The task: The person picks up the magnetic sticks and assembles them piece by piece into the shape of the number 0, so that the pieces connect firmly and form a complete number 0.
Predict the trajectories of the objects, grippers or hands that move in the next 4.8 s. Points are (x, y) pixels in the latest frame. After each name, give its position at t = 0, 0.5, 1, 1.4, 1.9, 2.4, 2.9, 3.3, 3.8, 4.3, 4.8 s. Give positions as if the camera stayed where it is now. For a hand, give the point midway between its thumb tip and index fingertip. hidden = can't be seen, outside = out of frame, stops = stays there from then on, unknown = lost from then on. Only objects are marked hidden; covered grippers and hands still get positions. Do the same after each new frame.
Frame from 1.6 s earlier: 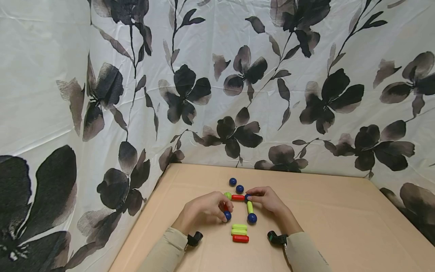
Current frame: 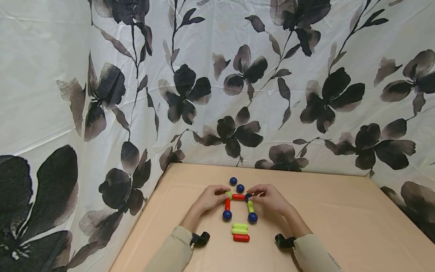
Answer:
lime green magnetic stick: (240, 226) (240, 226) (240, 226) (239, 224) (239, 222) (239, 209) (244, 203) (249, 203) (252, 205) (256, 214) (258, 227)
right hand: (248, 197) (242, 206) (237, 221) (237, 225) (237, 226) (239, 215) (241, 207) (244, 206) (247, 207) (251, 214) (253, 229)

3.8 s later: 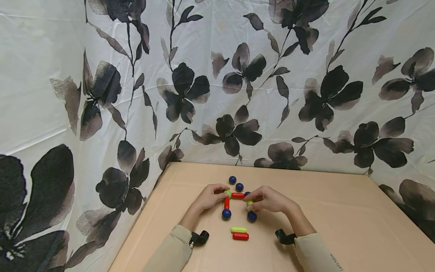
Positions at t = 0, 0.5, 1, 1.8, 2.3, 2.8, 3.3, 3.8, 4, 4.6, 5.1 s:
lime green magnetic stick: (250, 204) (254, 213) (257, 226) (256, 229) stops
left hand: (228, 193) (228, 193) (228, 193) (228, 193) (228, 193) (228, 193) (228, 193) (226, 191) (223, 189) (233, 212) (240, 227)
right hand: (246, 206) (249, 213) (251, 228) (251, 232) (251, 228) (247, 195) stops

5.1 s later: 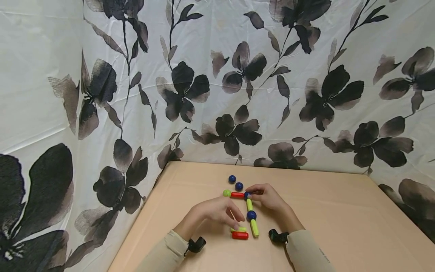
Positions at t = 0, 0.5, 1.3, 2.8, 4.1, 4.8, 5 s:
lime green magnetic stick: (239, 230) (239, 230) (237, 229) (231, 216) hidden (224, 226) (224, 226)
left hand: (239, 227) (241, 236) (240, 238) (234, 225) (228, 233) (230, 191) (227, 190)

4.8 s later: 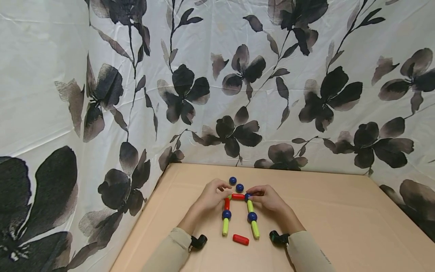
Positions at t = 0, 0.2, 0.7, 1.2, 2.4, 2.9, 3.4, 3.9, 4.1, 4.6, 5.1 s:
blue magnetic ball: (239, 188) (239, 188) (239, 188) (239, 188) (241, 188) (246, 184) (251, 191) (253, 198) (253, 200) (253, 215) (254, 227)
right hand: (247, 197) (247, 196) (246, 190) (241, 183) (238, 188) (242, 185) (248, 193) (250, 201) (249, 203) (252, 218) (253, 232)

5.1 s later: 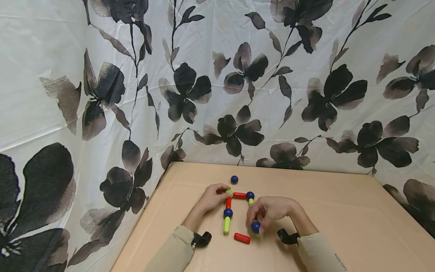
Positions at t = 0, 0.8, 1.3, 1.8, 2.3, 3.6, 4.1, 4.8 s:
blue magnetic ball: (256, 227) (258, 239) stops
left hand: (230, 193) (230, 193) (230, 193) (230, 193) (230, 193) (230, 193) (229, 184) (236, 178)
right hand: (254, 231) (257, 243) (257, 244) (256, 243) (253, 242) (247, 194) stops

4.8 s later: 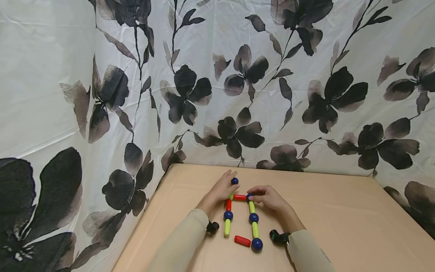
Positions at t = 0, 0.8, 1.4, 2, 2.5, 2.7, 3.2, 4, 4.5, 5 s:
blue magnetic ball: (235, 181) (235, 183) (234, 186) (233, 194) (232, 208) (230, 217) (231, 224) (229, 237) stops
left hand: (237, 179) (238, 182) (236, 186) (235, 196) (233, 211) (231, 219) (232, 227) (230, 240) stops

